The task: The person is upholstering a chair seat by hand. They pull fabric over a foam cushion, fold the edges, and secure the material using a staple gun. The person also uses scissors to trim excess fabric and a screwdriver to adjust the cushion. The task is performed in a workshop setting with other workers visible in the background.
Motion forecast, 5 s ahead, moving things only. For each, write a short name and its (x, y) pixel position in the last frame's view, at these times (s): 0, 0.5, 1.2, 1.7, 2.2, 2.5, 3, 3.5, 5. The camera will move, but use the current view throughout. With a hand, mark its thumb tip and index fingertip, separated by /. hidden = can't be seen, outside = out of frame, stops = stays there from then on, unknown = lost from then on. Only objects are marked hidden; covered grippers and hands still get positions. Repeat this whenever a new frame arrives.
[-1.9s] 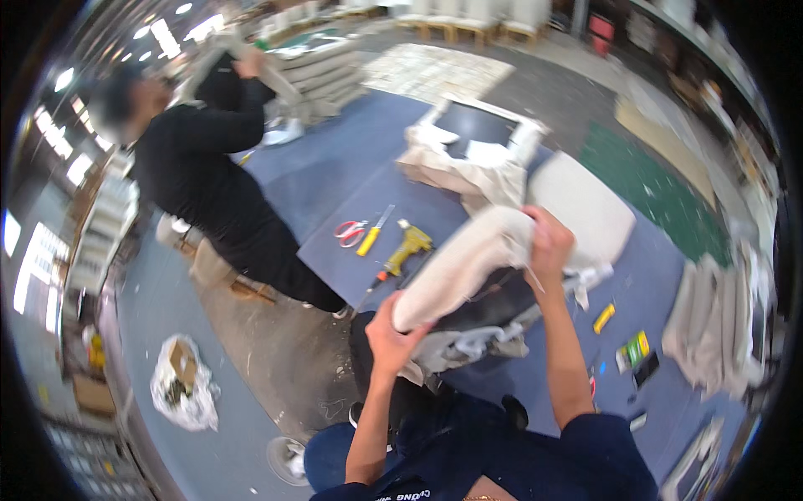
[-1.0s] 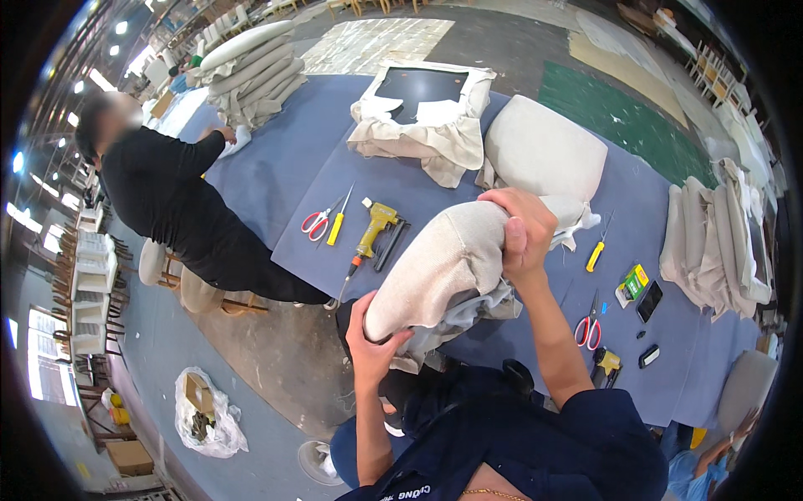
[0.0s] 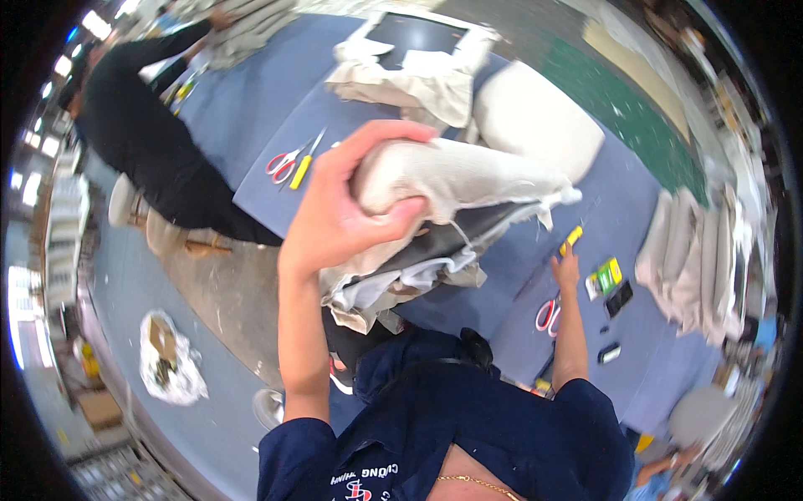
beige fabric-covered chair seat with black base: (420, 225) (406, 231) (414, 233) (414, 230) (418, 224) (424, 231) (438, 228) (443, 224) (383, 233)
long screwdriver with yellow and black handle: (577, 232) (577, 258) (494, 276) (489, 269) (493, 254) (483, 241) (473, 247) (453, 243) (531, 289)
left hand: (414, 205)/(424, 141) (400, 196)/(412, 134) (421, 179)/(423, 123) (421, 184)/(423, 121) (437, 196)/(430, 128) (435, 206)/(429, 133) (428, 190)/(438, 155) (403, 190)/(422, 156) (384, 172)/(397, 142)
right hand: (551, 261)/(565, 243) (589, 264)/(593, 256) (525, 320)/(546, 284) (531, 316)/(540, 284) (513, 305)/(518, 283) (487, 278)/(486, 275) (487, 286)/(481, 290) (465, 277)/(471, 274) (532, 294)/(516, 298)

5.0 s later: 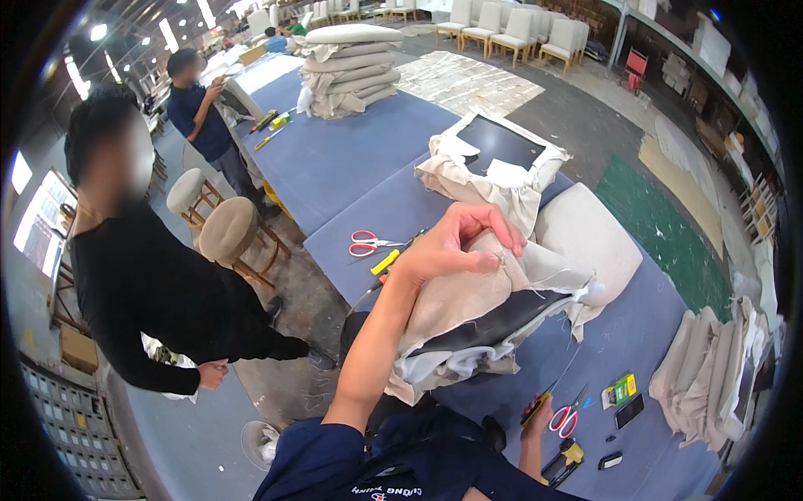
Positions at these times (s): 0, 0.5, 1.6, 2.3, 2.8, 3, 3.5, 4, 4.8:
beige fabric-covered chair seat with black base: (483, 311) (485, 331) (534, 265) (526, 271) (544, 348) (536, 335) (509, 283) (506, 275) (541, 337)
left hand: (498, 268)/(507, 248) (533, 304)/(542, 292) (506, 209)/(508, 199) (530, 249)/(538, 219) (543, 385)/(574, 333) (545, 347)/(569, 313) (540, 246)/(547, 230) (531, 233)/(540, 217) (545, 348)/(571, 309)
right hand: (550, 395)/(535, 397) (547, 348)/(521, 341) (522, 220)/(502, 256) (525, 270)/(501, 274) (539, 416)/(542, 370) (555, 362)/(547, 348) (549, 250)/(525, 254) (541, 248)/(515, 248) (544, 369)/(531, 373)

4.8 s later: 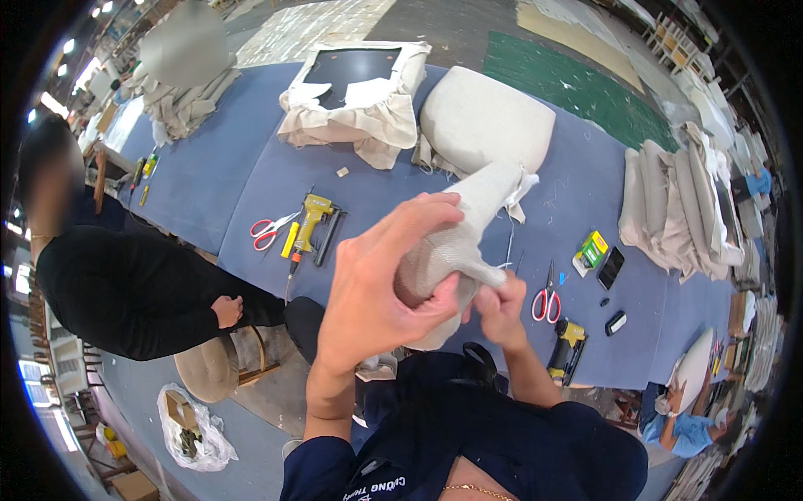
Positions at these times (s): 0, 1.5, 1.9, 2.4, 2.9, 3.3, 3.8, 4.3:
beige fabric-covered chair seat with black base: (445, 257) (398, 261) (386, 271) (406, 254) (372, 276) (372, 301) (358, 327) (352, 332)
small blue plastic piece: (561, 278) hidden hidden hidden (551, 257) (511, 199) (429, 328) (468, 332)
left hand: (447, 277)/(453, 218) (403, 265)/(409, 206) (374, 262)/(380, 208) (338, 277)/(322, 228) (313, 287)/(314, 231) (382, 320)/(361, 221) (429, 359)/(368, 229) (448, 366)/(391, 239)
right hand: (475, 285)/(465, 293) (561, 271)/(565, 267) (560, 280)/(567, 269) (552, 277)/(555, 269) (557, 249)/(558, 250) (509, 185)/(512, 163) (417, 298)/(389, 297) (450, 305)/(439, 304)

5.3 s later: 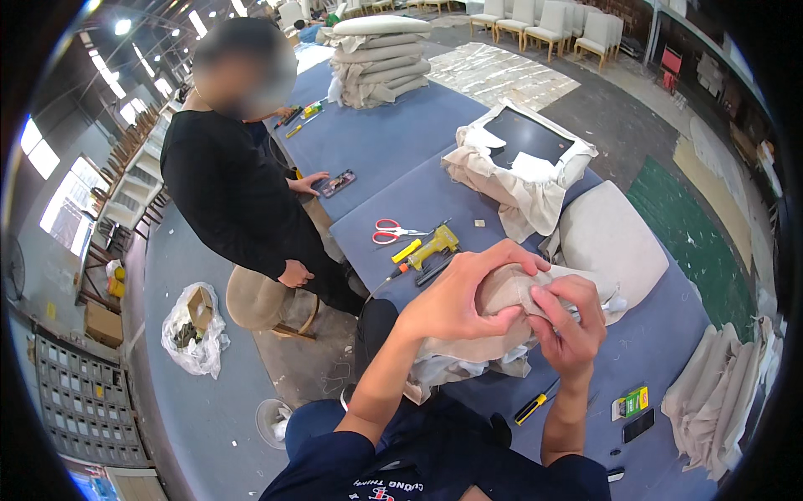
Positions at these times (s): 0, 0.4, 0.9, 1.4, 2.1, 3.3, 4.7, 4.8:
beige fabric-covered chair seat with black base: (502, 319) (493, 320) (493, 281) (508, 238) (529, 281) (498, 314) (537, 339) (537, 346)
small blue plastic piece: hidden hidden hidden hidden hidden hidden (613, 329) (569, 350)
left hand: (513, 311)/(533, 273) (544, 290)/(556, 256) (530, 228)/(537, 203) (503, 195)/(509, 180) (526, 283)/(549, 236) (501, 312)/(523, 271) (522, 360)/(554, 302) (520, 372)/(555, 308)
right hand: (526, 314)/(539, 289) (569, 269)/(570, 275) (541, 196)/(554, 222) (513, 172)/(509, 186) (537, 272)/(549, 291) (564, 414)/(570, 412) (619, 330)/(616, 335) (583, 339)/(588, 342)

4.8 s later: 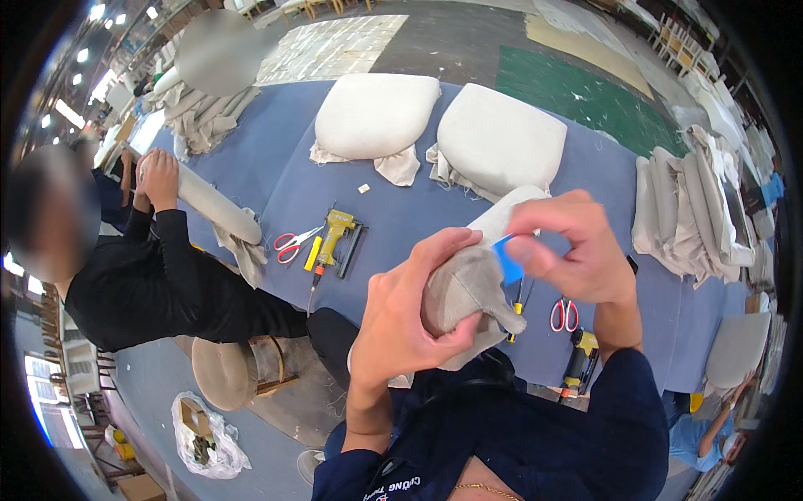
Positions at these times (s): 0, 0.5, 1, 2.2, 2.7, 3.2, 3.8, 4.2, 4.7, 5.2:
beige fabric-covered chair seat with black base: (467, 282) (480, 282) (470, 273) (390, 273) (397, 293) (397, 294) (416, 274) (434, 265) (455, 267) (428, 244)
small blue plastic piece: (508, 261) (502, 306) (559, 235) (546, 292) stops
yellow and black pneumatic staple gun: (581, 359) (581, 359) (581, 359) (581, 359) (569, 274) (480, 290) (517, 279) (570, 302) (573, 323) (577, 324)
left hand: (466, 316)/(462, 233) (495, 334)/(490, 252) (486, 298)/(485, 234) (408, 220)/(402, 172) (410, 229)/(405, 182) (412, 238)/(419, 195) (422, 230)/(438, 187) (411, 288)/(374, 212) (433, 313)/(400, 257) (374, 289)/(335, 266)
right hand: (510, 248)/(520, 247) (503, 298)/(522, 296) (560, 218)/(559, 236) (592, 334)/(599, 334) (572, 260)/(576, 253) (515, 268)/(497, 224) (510, 264)/(506, 240) (561, 316)/(561, 277) (569, 325)/(583, 321) (539, 305)/(546, 299)

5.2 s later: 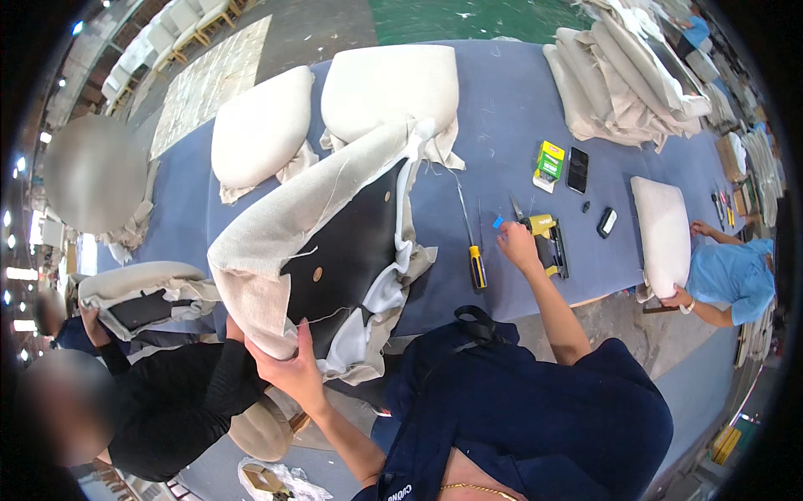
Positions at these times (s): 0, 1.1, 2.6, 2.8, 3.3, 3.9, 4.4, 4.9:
beige fabric-covered chair seat with black base: (333, 250) (313, 241) (301, 359) (301, 361) (317, 357) (320, 290) (383, 247) (381, 246)
small tuft of white batting: hidden (352, 326) (235, 201) (238, 198) (312, 172) (277, 297) (316, 286) hidden
left hand: (301, 320)/(256, 318) (298, 286)/(249, 266) (292, 329)/(262, 339) (284, 309)/(242, 307) (261, 281)/(247, 275) (265, 309)/(250, 294) (302, 278)/(286, 265) (254, 247)/(241, 229)
right hand: (500, 238)/(504, 230) (354, 338)/(350, 325) (226, 191)/(236, 203) (227, 196)/(235, 204) (301, 187)/(294, 173) (273, 295)/(271, 289) (358, 267)/(368, 244) (468, 232)/(475, 229)

